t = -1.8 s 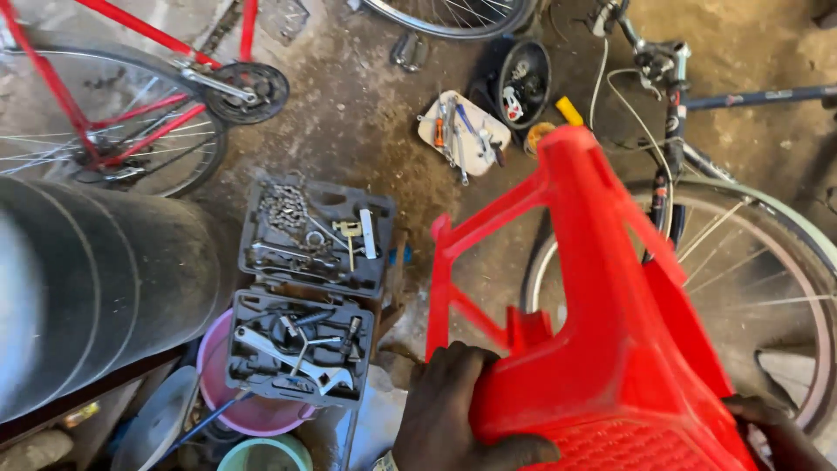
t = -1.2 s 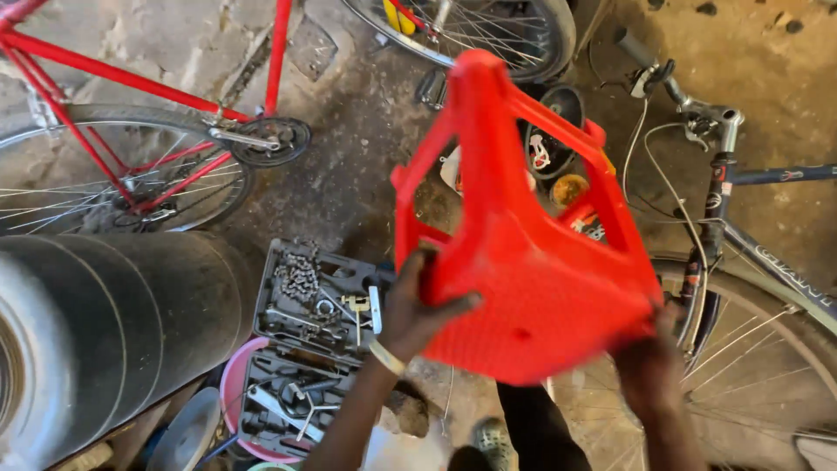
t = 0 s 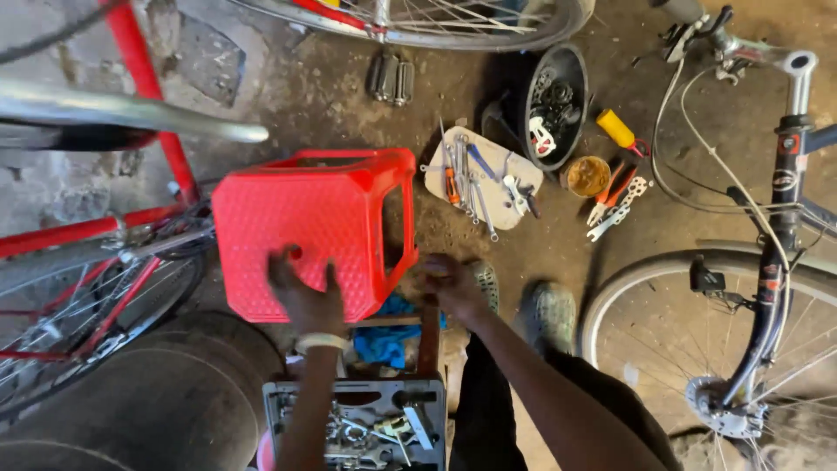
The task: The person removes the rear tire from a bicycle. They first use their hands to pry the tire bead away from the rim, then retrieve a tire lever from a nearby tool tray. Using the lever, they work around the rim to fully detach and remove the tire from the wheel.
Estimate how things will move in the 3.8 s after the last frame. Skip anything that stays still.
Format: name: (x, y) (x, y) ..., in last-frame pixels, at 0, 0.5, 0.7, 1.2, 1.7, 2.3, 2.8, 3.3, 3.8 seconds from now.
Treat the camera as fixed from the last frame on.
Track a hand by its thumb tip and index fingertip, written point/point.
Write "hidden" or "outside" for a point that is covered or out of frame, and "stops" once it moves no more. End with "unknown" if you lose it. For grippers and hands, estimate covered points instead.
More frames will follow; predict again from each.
left hand: (332, 264)/(285, 247) (555, 296)/(544, 287) (539, 280)/(528, 273) (526, 273)/(519, 271) (534, 276)/(528, 272) (527, 276)/(522, 272) stops
right hand: (421, 280)/(427, 257) (512, 230)/(519, 227) (503, 221)/(511, 217) (481, 233)/(502, 208) (484, 232)/(500, 206) (502, 177)/(510, 170) (498, 190)/(512, 170) (506, 206)/(507, 183) (487, 234)/(497, 211)

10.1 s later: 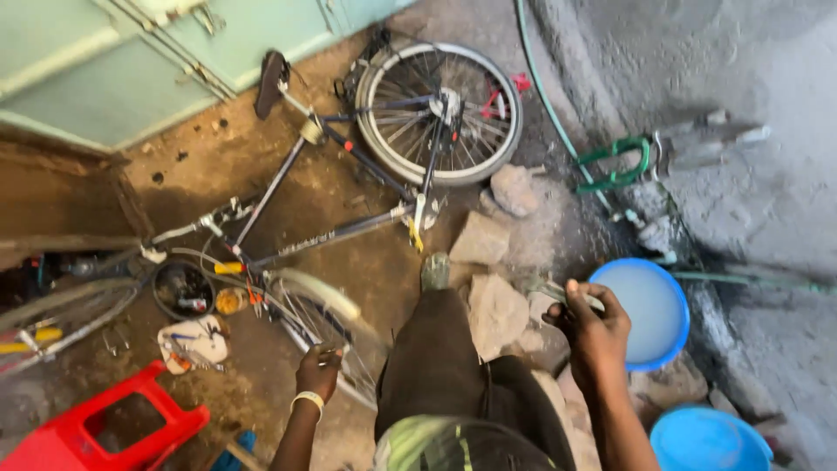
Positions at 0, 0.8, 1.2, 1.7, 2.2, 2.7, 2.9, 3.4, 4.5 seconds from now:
metal tire lever with dark handle: (565, 296) (590, 172) (541, 145) (487, 169) (482, 179) (479, 181) (481, 179) (479, 167) (470, 169)
left hand: (340, 354)/(337, 349) (436, 275)/(424, 277) (484, 216)/(477, 213) (468, 172)/(466, 183) (470, 178)/(461, 181) (471, 178)/(464, 181) (472, 178)/(465, 180) (472, 179)/(468, 180) (471, 180)/(459, 185)
right hand: (573, 285)/(578, 300) (589, 161)/(586, 160) (548, 142)/(546, 148) (482, 168)/(482, 165) (480, 182)/(480, 176) (478, 181)/(477, 177) (476, 180)/(477, 178) (478, 169)/(477, 169) (470, 169)/(470, 165)

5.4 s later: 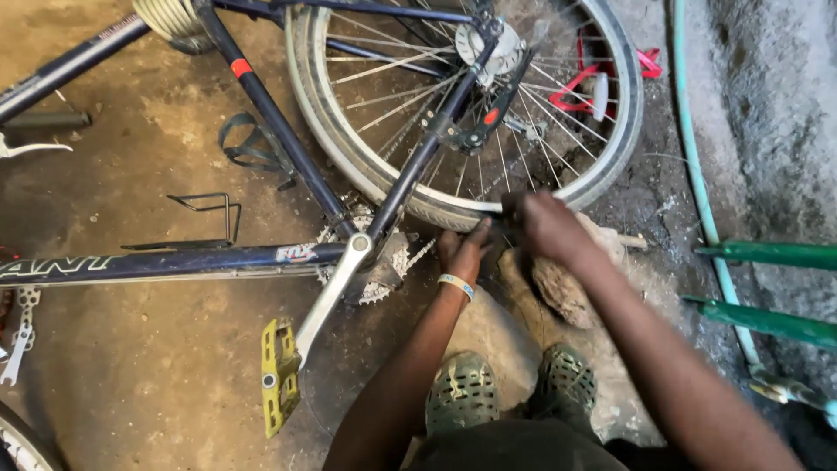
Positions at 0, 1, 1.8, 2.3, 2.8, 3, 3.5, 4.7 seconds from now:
metal tire lever with dark handle: hidden (500, 196) (541, 227) (531, 231) (520, 235) (515, 236) hidden (498, 197)
left hand: (494, 217)/(478, 213) (480, 224)/(476, 203) (486, 219)/(479, 204) (487, 225)/(476, 206) (500, 228)/(482, 202) (498, 224)/(485, 193) (498, 235)/(478, 199) (490, 218)/(480, 198)
right hand: (506, 233)/(501, 225) (504, 194)/(503, 186) (537, 240)/(538, 235) (522, 231)/(530, 229) (519, 220)/(521, 211) (517, 242)/(515, 227) (503, 232)/(503, 220) (504, 196)/(504, 189)

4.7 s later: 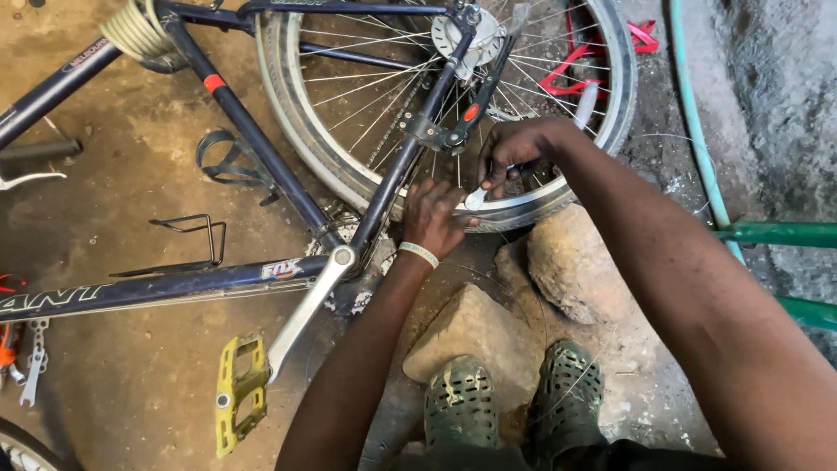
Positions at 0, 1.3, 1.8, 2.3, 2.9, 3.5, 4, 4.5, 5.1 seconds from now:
metal tire lever with dark handle: (481, 192) hidden (565, 137) (568, 209) (563, 199) (552, 168) (635, 153) (566, 215) (553, 215)
left hand: (475, 215)/(463, 195) (474, 213)/(466, 199) (474, 209)/(462, 192) (463, 211)/(448, 198) (464, 211)/(446, 204) (470, 214)/(455, 196) (494, 217)/(481, 200) (513, 226)/(510, 198) (523, 221)/(507, 201)
right hand: (486, 191)/(487, 183) (517, 191)/(524, 186) (558, 144)/(572, 137) (558, 219)/(561, 210) (553, 209)/(559, 206) (547, 165)/(549, 157) (630, 153)/(635, 157) (567, 220)/(573, 216) (555, 221)/(557, 219)

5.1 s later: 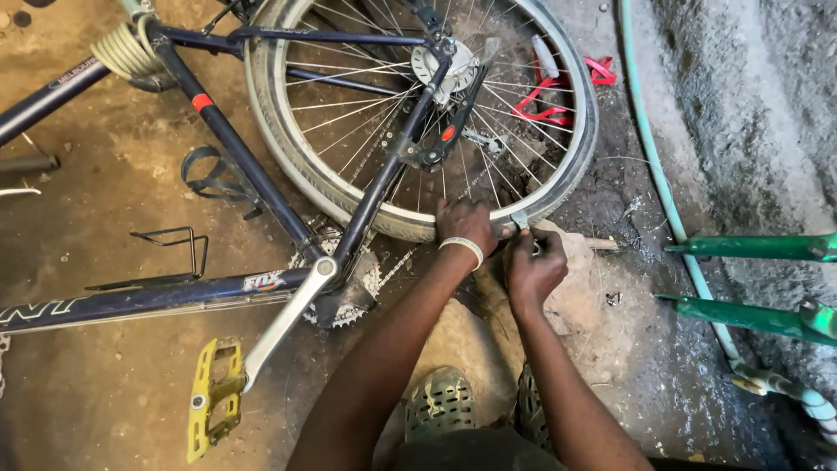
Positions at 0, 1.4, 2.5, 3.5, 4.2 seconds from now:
metal tire lever with dark handle: (526, 229) (570, 141) (533, 229) (522, 198) (548, 211)
left hand: (499, 236)/(484, 217) (473, 240)/(462, 212) (486, 230)/(475, 213) (480, 239)/(472, 217) (521, 231)/(511, 206)
right hand: (527, 234)/(529, 233) (555, 133)/(564, 144) (530, 231)/(533, 231) (506, 169)/(518, 170) (556, 207)/(561, 204)

